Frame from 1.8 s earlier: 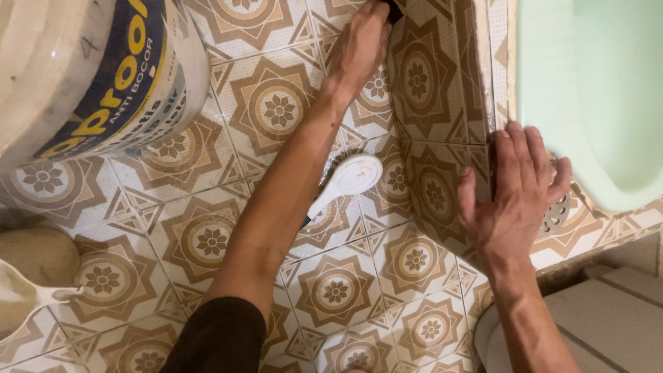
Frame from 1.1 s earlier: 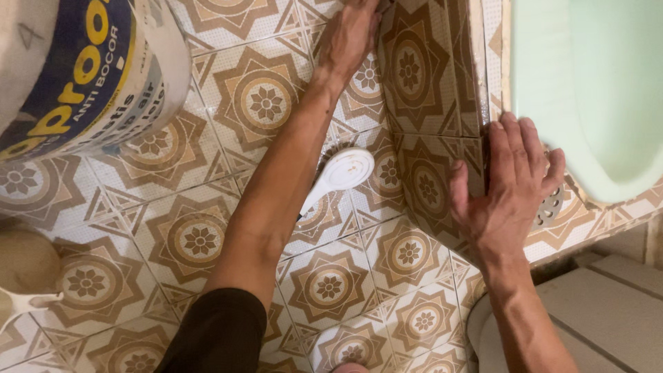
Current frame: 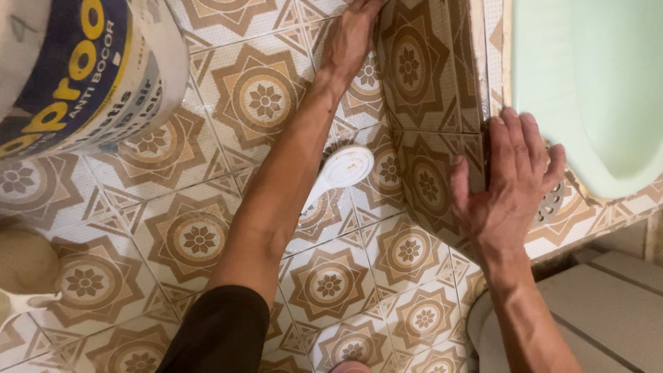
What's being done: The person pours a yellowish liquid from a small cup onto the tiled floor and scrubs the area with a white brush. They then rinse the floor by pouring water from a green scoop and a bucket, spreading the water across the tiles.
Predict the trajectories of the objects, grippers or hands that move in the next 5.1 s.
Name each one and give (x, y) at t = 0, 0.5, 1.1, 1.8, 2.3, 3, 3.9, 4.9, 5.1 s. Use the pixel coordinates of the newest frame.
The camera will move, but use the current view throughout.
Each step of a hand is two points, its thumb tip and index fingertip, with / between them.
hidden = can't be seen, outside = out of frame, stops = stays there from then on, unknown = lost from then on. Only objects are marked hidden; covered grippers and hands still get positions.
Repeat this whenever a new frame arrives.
white scrub brush with teal grip: (330, 178) (330, 178) (330, 182) (318, 52) (361, 213) (367, 191) (402, 248) (397, 206) (404, 232)
left hand: (352, 24)/outside (354, 22)/outside (322, 204)/(304, 181) (290, 80)/(293, 71) (338, 216)/(350, 186) (358, 188)/(360, 158) (400, 258)/(400, 235) (399, 227)/(390, 204) (404, 245)/(397, 221)
right hand: (463, 155)/(497, 121) (464, 157)/(498, 119) (471, 156)/(500, 121) (467, 162)/(496, 123) (464, 158)/(492, 124) (470, 161)/(479, 133) (495, 244)/(534, 208) (493, 249)/(534, 206) (496, 251)/(534, 203)

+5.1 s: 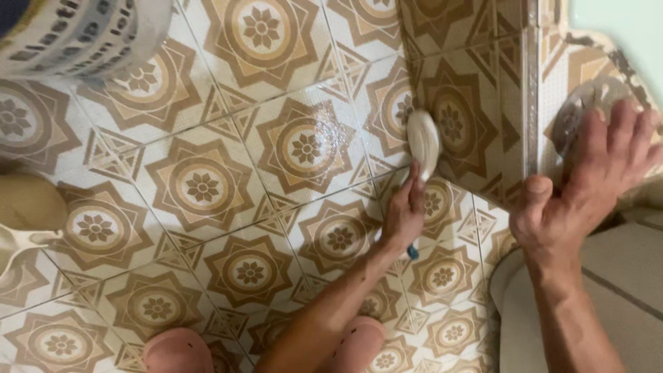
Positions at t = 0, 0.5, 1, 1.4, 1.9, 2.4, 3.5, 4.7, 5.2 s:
white scrub brush with teal grip: (421, 168) (413, 146) (404, 85) (402, 94) (427, 155) (462, 99) (436, 91) (468, 119) (414, 145)
left hand: (420, 188)/(412, 162) (412, 157)/(406, 128) (400, 117)/(395, 91) (403, 124)/(403, 101) (425, 173)/(417, 141) (445, 146)/(444, 109) (434, 123)/(436, 95) (443, 157)/(446, 128) (408, 163)/(402, 131)
right hand: (538, 176)/(596, 111) (530, 175)/(586, 111) (521, 176)/(561, 128) (514, 176)/(567, 112) (514, 164)/(576, 106) (520, 165)/(586, 111) (528, 172)/(587, 115) (520, 174)/(575, 119) (520, 169)/(558, 130)

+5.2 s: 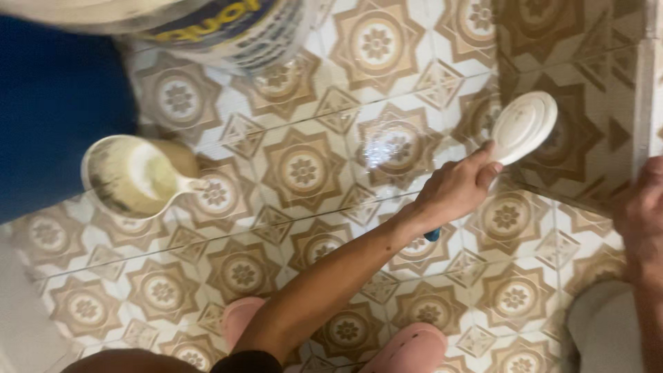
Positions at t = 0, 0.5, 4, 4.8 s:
white scrub brush with teal grip: (502, 150) (347, 146) (303, 149) hidden
green plastic water scoop: hidden hidden outside (465, 109)
left hand: (495, 165)/(490, 138) (343, 171)/(343, 143) outside (438, 212)/(435, 208)

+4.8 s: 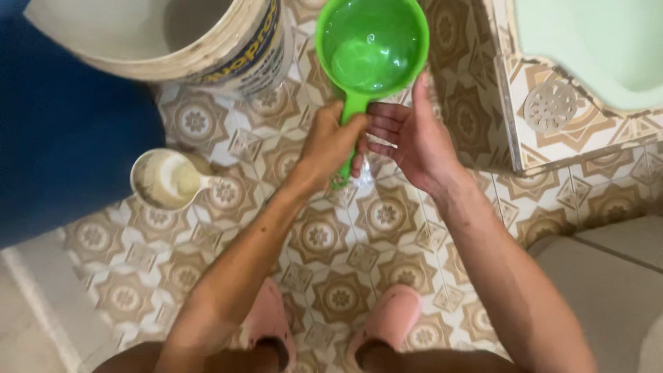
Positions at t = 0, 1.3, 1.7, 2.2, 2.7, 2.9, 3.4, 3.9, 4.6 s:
white scrub brush with teal grip: hidden (323, 188) (343, 231) (327, 186) (276, 133) (268, 125) (283, 138) (286, 139) (305, 149)
green plastic water scoop: (371, 54) (414, 242) (425, 243) (415, 191) (363, 107) (342, 72) outside outside outside
left hand: (366, 118)/(368, 121) (318, 216)/(309, 199) (352, 272)/(345, 267) (336, 237)/(326, 237) (290, 193)/(280, 197) (287, 186)/(272, 190) (309, 194)/(301, 199) (310, 195)/(303, 202) (320, 202)/(310, 204)
right hand: (423, 82)/(370, 107) (411, 266)/(408, 269) (420, 269)/(418, 279) (406, 221)/(406, 235) (355, 132)/(355, 147) (337, 97)/(341, 116) outside/(316, 10) outside outside

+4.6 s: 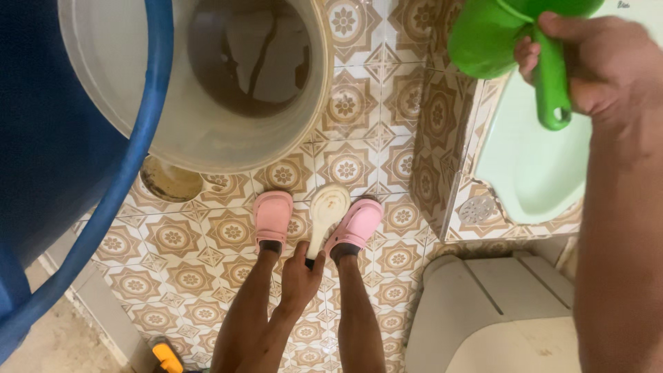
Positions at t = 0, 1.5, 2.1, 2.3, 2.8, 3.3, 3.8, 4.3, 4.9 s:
white scrub brush with teal grip: (323, 224) (331, 227) (333, 228) (334, 228) (313, 221) (302, 223) (306, 225) (305, 223) (302, 232)
green plastic water scoop: (510, 33) (564, 108) (532, 201) (524, 210) (419, 209) (426, 106) (451, 102) (421, 187) (437, 141)
left hand: (323, 252)/(313, 249) (328, 257)/(319, 253) (329, 257)/(321, 254) (329, 257)/(320, 253) (311, 251)/(302, 247) (304, 256)/(295, 253) (305, 256)/(297, 252) (306, 253)/(298, 251) (300, 262)/(291, 260)
right hand: (551, 13)/(532, 21) (591, 124)/(585, 133) (552, 229)/(540, 234) (537, 248)/(525, 250) (439, 236)/(429, 232) (457, 119)/(442, 119) (489, 123)/(470, 119) (452, 204)/(439, 200) (440, 178)/(428, 181)

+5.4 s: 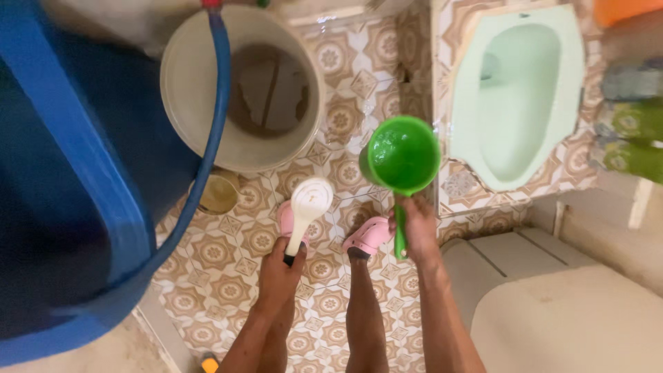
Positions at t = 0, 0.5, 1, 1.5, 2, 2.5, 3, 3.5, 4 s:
white scrub brush with teal grip: (305, 216) (304, 251) (328, 264) (355, 277) (348, 274) (332, 263) (295, 262) (254, 278) (184, 303)
green plastic water scoop: (401, 157) (436, 260) (458, 305) (474, 286) (499, 221) (524, 169) (584, 152) (633, 91) (285, 23)
left hand: (303, 248)/(294, 246) (296, 290)/(285, 284) (314, 305)/(305, 297) (350, 316)/(337, 315) (349, 310)/(333, 306) (335, 300)/(321, 297) (300, 300)/(290, 300) (261, 316)/(253, 317) (192, 339)/(189, 338)
right hand: (401, 197)/(396, 197) (428, 299)/(421, 302) (444, 347)/(438, 346) (464, 321)/(457, 315) (485, 239)/(479, 240) (508, 188)/(504, 196) (545, 168)/(550, 170) (575, 141)/(592, 129) (295, 125)/(289, 115)

